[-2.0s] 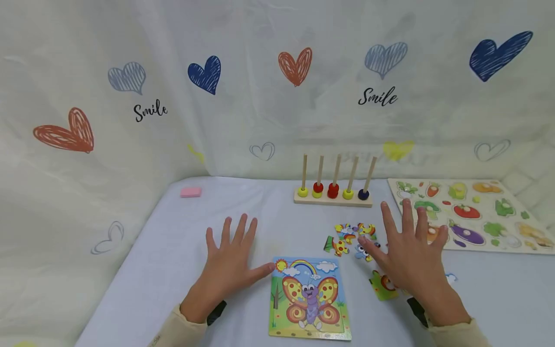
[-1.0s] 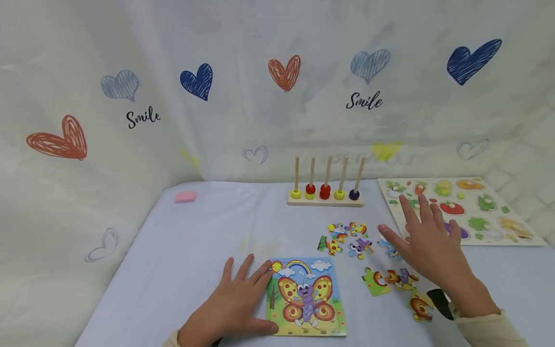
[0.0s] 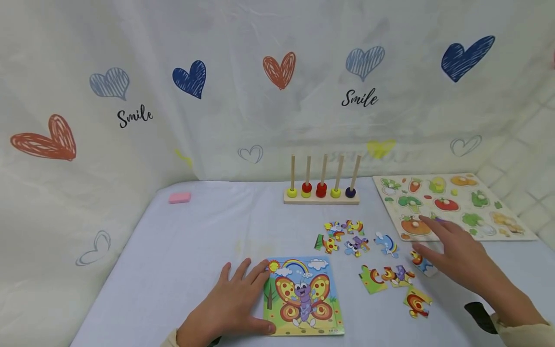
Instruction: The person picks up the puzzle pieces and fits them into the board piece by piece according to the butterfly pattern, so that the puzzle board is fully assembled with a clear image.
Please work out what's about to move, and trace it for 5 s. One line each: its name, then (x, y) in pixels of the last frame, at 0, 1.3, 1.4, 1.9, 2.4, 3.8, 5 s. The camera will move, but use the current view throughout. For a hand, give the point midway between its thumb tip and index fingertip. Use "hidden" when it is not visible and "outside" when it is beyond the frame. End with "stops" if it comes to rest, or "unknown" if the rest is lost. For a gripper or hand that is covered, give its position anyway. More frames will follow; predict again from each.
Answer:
sun puzzle piece: (334, 229) (334, 229) (334, 229) (334, 229) (334, 227) (332, 229) (285, 261)
right hand: (426, 234) (374, 231) (368, 230) (344, 227) (337, 232) (337, 226) (292, 257)

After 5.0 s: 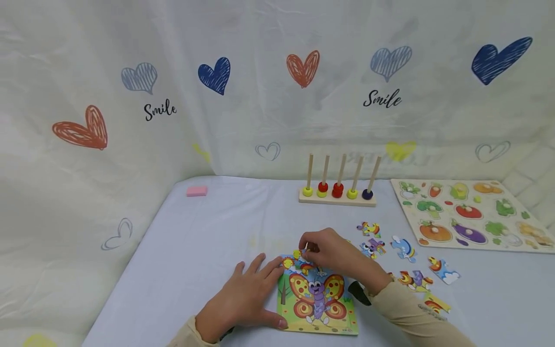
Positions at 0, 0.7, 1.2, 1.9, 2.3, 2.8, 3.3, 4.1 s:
right hand: (308, 256) (301, 264) (300, 263) (311, 260) (328, 259) (356, 255) (385, 233) (408, 237)

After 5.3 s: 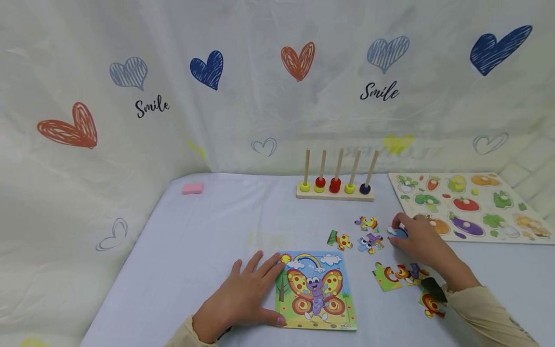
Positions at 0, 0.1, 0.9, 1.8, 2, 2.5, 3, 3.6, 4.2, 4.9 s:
rainbow puzzle piece: (398, 233) (398, 233) (397, 228) (351, 242) (341, 244) (319, 257) (308, 261) stops
right hand: (401, 236) (401, 236) (414, 228) (366, 238) (354, 241) (331, 252) (320, 257) (319, 263) (318, 260) (328, 261)

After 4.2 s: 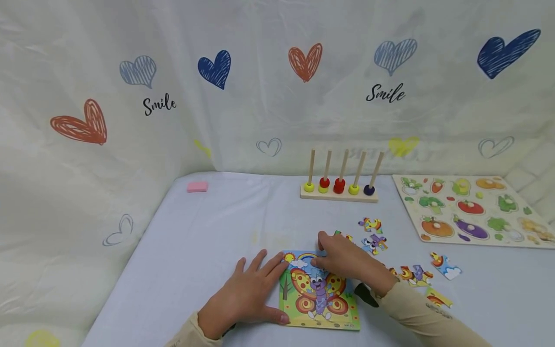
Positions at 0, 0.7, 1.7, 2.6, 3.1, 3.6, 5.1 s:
right hand: (322, 260) (332, 261) (385, 259) (446, 261) (444, 264) (441, 260) (438, 263)

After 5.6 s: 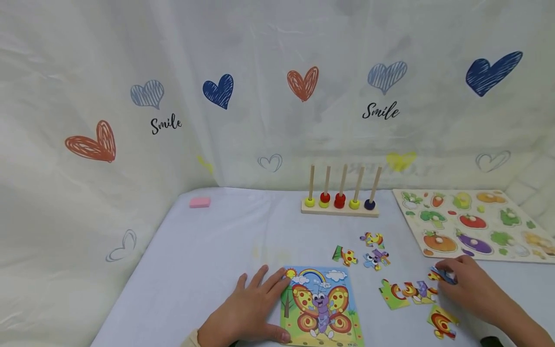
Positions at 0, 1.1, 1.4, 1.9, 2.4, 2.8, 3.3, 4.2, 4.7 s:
cloud and wing puzzle piece: (442, 275) (439, 275) (438, 274) (438, 273) (435, 271) (428, 262) (391, 264) (345, 277) (336, 279)

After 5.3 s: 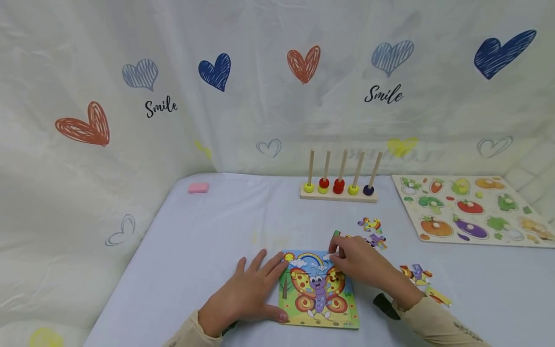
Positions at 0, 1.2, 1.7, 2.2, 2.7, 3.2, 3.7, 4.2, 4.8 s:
tree and wing puzzle piece: (336, 236) (336, 236) (336, 236) (336, 236) (342, 239) (341, 236) (341, 236) (338, 236) (315, 257)
right hand: (337, 260) (338, 260) (351, 260) (360, 249) (350, 240) (346, 240) (345, 239) (344, 233) (327, 253)

